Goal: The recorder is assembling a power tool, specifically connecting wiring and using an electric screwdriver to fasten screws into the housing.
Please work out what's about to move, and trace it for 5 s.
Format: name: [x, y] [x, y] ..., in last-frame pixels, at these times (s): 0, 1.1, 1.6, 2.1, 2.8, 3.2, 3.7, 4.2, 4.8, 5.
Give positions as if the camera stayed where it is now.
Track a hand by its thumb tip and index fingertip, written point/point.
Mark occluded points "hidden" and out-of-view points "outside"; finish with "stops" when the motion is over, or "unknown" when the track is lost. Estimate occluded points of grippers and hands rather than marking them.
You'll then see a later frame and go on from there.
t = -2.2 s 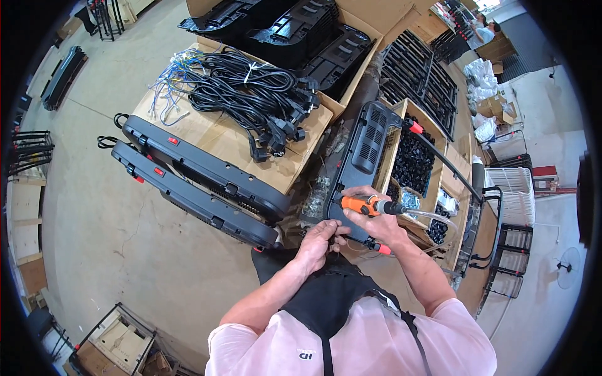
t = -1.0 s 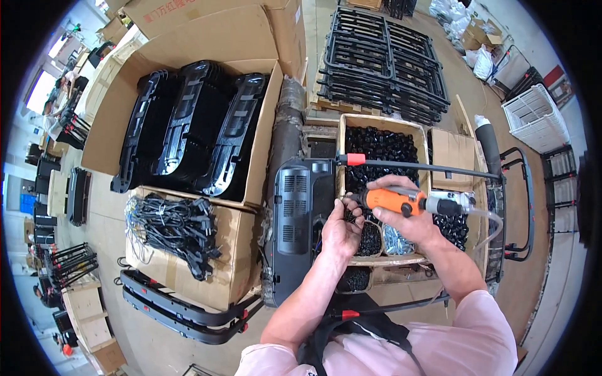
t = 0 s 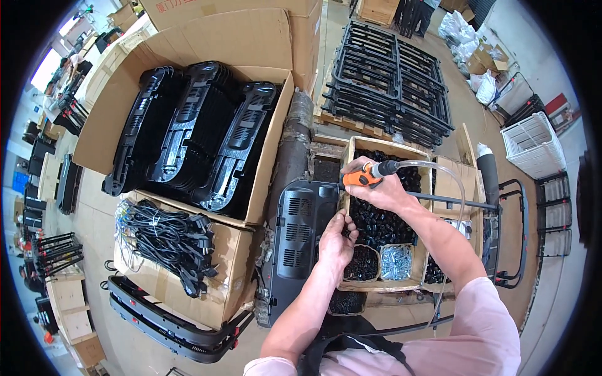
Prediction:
orange pneumatic screwdriver: [363, 176] [373, 179] [370, 176] [346, 161] [334, 161] [343, 177] [326, 185] [301, 184] [296, 182] [340, 195]
handful of black screws: [346, 229] [334, 203] [332, 204] [344, 219] [328, 218] [313, 212] [307, 216] [334, 245] [342, 290] [322, 295]
left hand: [338, 215]/[344, 212] [322, 187]/[329, 187] [322, 186]/[328, 185] [333, 201]/[346, 197] [315, 203]/[325, 202] [298, 201]/[307, 197] [291, 205]/[300, 199] [323, 235]/[332, 231] [333, 276]/[343, 272] [316, 285]/[327, 283]
right hand: [350, 190]/[349, 174] [354, 195]/[350, 168] [351, 192]/[348, 164] [328, 178]/[325, 156] [319, 180]/[316, 166] [322, 198]/[318, 167] [306, 207]/[299, 179] [285, 206]/[280, 189] [286, 208]/[279, 185] [318, 224]/[316, 193]

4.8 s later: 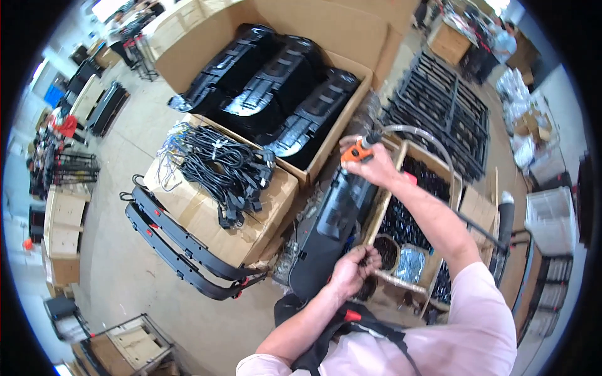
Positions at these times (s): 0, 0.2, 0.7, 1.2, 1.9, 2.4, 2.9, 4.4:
orange pneumatic screwdriver: [358, 150] [403, 171] [470, 336] [465, 338] [460, 282] [434, 237] stops
handful of black screws: [365, 263] [346, 263] hidden hidden hidden hidden hidden hidden
small black plastic clip: hidden hidden hidden hidden hidden [393, 218] [387, 251] [381, 262]
left hand: [362, 247]/[370, 247] [344, 252]/[354, 252] [368, 275]/[368, 274] [388, 246]/[385, 243] [385, 227]/[390, 220] [399, 219]/[394, 216] [384, 248]/[389, 248] [382, 259]/[384, 259]
right hand: [348, 166]/[346, 147] [379, 179]/[382, 156] [455, 320]/[470, 301] [448, 331]/[460, 320] [441, 280]/[447, 267] [416, 236]/[422, 230] [400, 262]/[400, 258] [412, 258]/[412, 256]

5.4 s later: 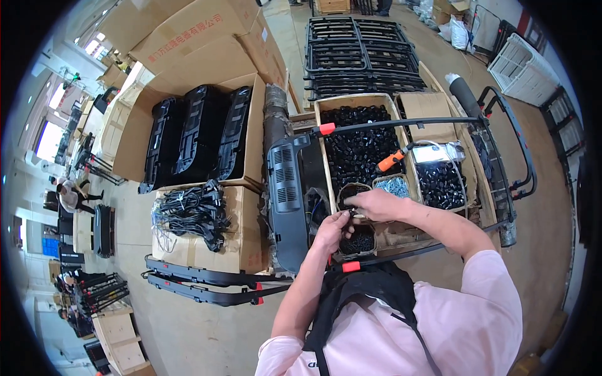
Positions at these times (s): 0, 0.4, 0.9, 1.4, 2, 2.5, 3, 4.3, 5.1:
small black plastic clip: [350, 214] [326, 219] [291, 233] [284, 228] hidden hidden hidden hidden hidden
small black plastic clip: hidden hidden hidden hidden [303, 228] [304, 222] [282, 175] hidden hidden
left hand: [348, 213]/[355, 215] [320, 221]/[329, 222] [290, 251]/[295, 246] [283, 260]/[289, 251] [296, 228]/[305, 226] [301, 220]/[310, 220] [300, 219]/[315, 215] [339, 210]/[343, 209] [341, 192]/[352, 192]
right hand: [361, 215]/[358, 209] [331, 212]/[329, 211] [294, 237]/[291, 229] [289, 235]/[285, 228] [298, 216]/[293, 211] [305, 222]/[303, 215] [283, 180]/[279, 172] [347, 213]/[344, 209] [358, 201]/[353, 196]

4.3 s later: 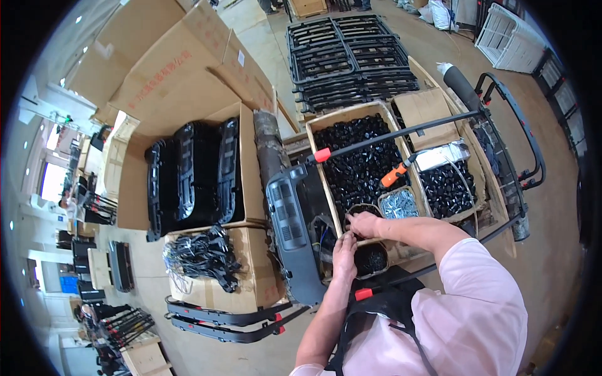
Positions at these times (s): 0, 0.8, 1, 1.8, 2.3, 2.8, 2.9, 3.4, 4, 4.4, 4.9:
orange pneumatic screwdriver: [395, 174] [395, 174] [395, 174] [371, 187] [384, 180] [364, 200] [358, 201] [336, 203] [278, 199] [262, 195] [251, 192]
handful of black screws: hidden hidden [352, 227] [360, 245] [356, 239] [333, 219] [331, 220] [324, 220] [327, 234] [321, 232] [313, 229]
left hand: [345, 236]/[349, 232] [346, 212]/[356, 210] [347, 213]/[355, 211] [355, 233]/[358, 231] [347, 225]/[356, 225] [319, 207]/[329, 202] [318, 208]/[327, 203] [311, 210]/[319, 203] [315, 222]/[323, 216] [312, 224]/[316, 220] [299, 222]/[310, 220]
right hand: [354, 232]/[351, 229] [363, 223]/[357, 217] [384, 204]/[385, 202] [364, 197]/[368, 181] [372, 191]/[375, 175] [356, 206]/[358, 183] [350, 206]/[353, 183] [332, 207]/[337, 184] [281, 203]/[282, 182] [267, 199]/[268, 180] [260, 199]/[259, 186]

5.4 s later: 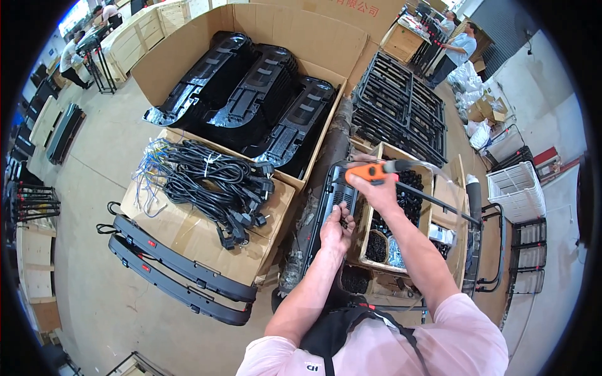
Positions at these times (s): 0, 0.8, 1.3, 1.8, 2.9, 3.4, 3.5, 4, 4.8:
orange pneumatic screwdriver: [368, 173] [386, 196] [369, 186] [358, 177] [387, 255] [358, 249] [356, 249] [341, 251] [374, 259]
handful of black screws: [344, 223] [340, 218] hidden hidden [336, 264] hidden hidden hidden [326, 277]
left hand: [335, 203]/[344, 202] [330, 202]/[341, 199] [352, 228]/[362, 232] [350, 247]/[358, 245] [326, 249]/[338, 246] [332, 266]/[342, 262] [332, 266]/[342, 263] [326, 268]/[338, 269] [315, 264]/[326, 260]
right hand: [352, 177]/[357, 160] [370, 199]/[375, 181] [354, 190]/[359, 173] [342, 186]/[344, 177] [371, 261]/[374, 239] [342, 258]/[344, 235] [340, 258]/[341, 235] [326, 261]/[324, 247] [360, 270]/[359, 244]

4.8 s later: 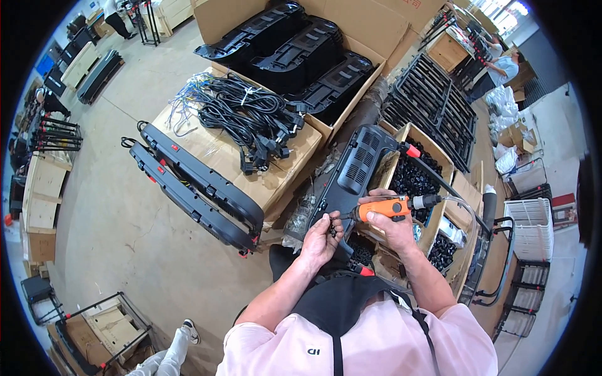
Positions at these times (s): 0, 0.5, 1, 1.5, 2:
orange pneumatic screwdriver: [386, 209] [373, 217] [356, 221] [367, 220] [446, 314]
left hand: [324, 214]/[336, 214] [319, 213]/[331, 209] [325, 218]/[332, 214] [340, 227]/[351, 225] [391, 212]/[394, 209]
right hand: [370, 216]/[373, 193] [355, 222]/[362, 200] [338, 226]/[340, 205] [350, 225]/[355, 201] [441, 309]/[449, 301]

